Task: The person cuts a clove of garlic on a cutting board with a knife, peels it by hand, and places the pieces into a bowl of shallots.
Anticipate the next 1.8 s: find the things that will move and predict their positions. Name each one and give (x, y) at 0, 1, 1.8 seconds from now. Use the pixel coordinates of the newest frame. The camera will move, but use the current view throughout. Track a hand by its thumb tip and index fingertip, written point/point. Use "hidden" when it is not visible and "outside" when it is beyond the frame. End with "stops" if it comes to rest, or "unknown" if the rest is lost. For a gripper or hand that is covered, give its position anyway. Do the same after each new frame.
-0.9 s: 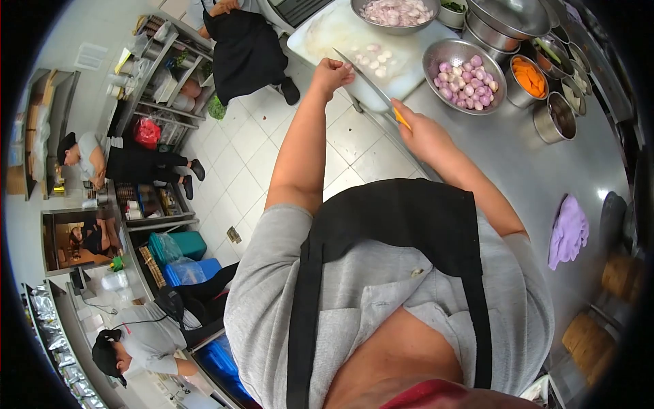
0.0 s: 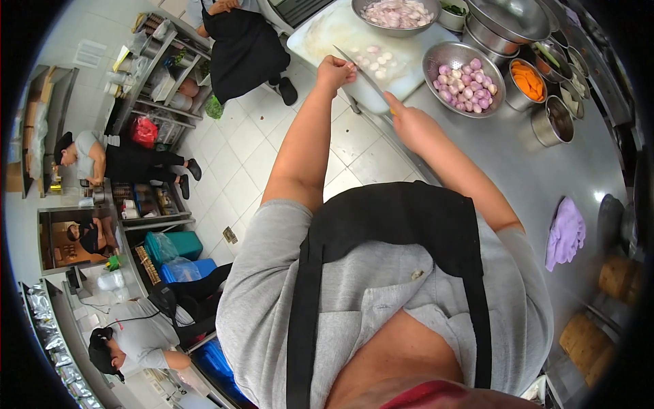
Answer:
right hand: (399, 116)/(390, 91) (416, 137)/(407, 108) (408, 125)/(399, 97)

